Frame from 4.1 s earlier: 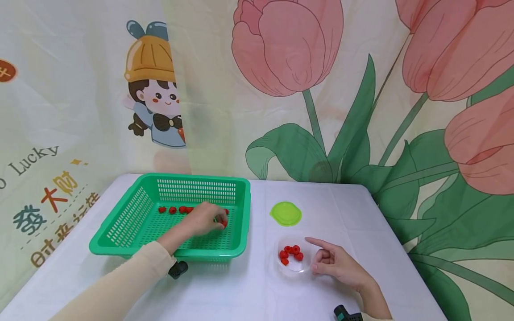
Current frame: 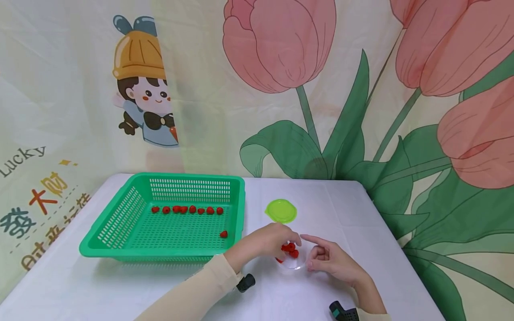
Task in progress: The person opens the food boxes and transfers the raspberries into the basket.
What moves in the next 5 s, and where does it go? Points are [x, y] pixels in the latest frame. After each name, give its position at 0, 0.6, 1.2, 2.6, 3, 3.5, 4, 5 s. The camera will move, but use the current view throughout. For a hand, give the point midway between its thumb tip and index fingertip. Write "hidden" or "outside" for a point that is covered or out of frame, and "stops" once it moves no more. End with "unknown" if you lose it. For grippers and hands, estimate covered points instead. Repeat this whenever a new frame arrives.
red raspberry: [292, 246] [290, 250] [291, 249] [222, 225] [215, 227] [213, 231] stops
left hand: [279, 250] [277, 252] [279, 253] [212, 228] [204, 229] stops

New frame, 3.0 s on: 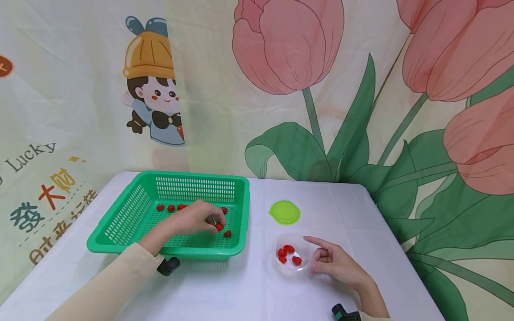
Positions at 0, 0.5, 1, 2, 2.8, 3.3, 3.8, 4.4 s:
left hand: [209, 228] [208, 231] [207, 231] [207, 232] [225, 226] [255, 237] [275, 246] [282, 254]

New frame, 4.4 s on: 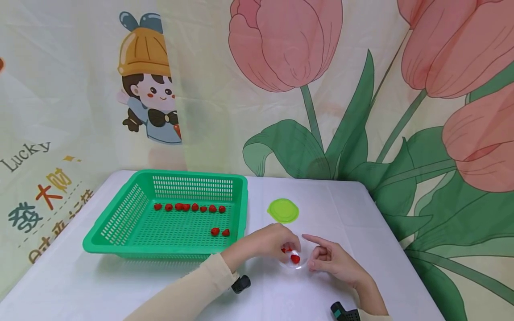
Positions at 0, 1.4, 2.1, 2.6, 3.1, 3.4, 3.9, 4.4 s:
red raspberry: [295, 259] [296, 259] [296, 251] [267, 233] [226, 218] [210, 221] [205, 225] [204, 227]
left hand: [280, 252] [281, 257] [282, 250] [256, 235] [216, 220] [199, 221] [195, 225] [195, 227]

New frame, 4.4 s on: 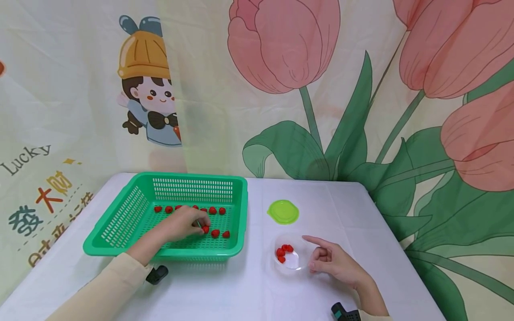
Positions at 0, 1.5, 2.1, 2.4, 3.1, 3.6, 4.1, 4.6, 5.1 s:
left hand: [196, 229] [197, 232] [196, 231] [202, 225] [253, 242] [272, 251] [274, 252] [274, 256] [274, 258]

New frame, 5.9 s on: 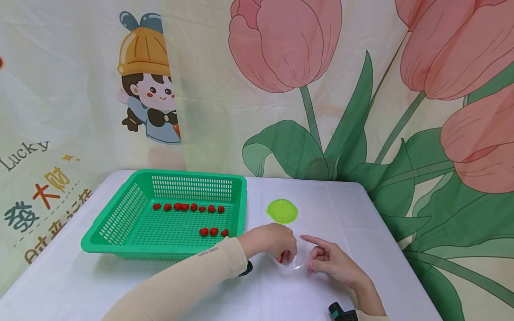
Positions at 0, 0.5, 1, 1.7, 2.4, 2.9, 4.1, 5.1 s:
red raspberry: [281, 259] hidden hidden [280, 253] [260, 239] [225, 232] [193, 232] [189, 231]
left hand: [269, 259] [269, 259] [270, 261] [268, 250] [248, 239] [214, 231] [183, 230] [192, 216]

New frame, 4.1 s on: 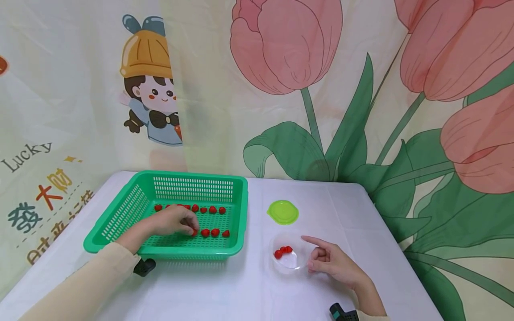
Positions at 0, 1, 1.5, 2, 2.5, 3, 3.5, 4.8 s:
left hand: [185, 231] [193, 217] [230, 220] [261, 240] [270, 246] stops

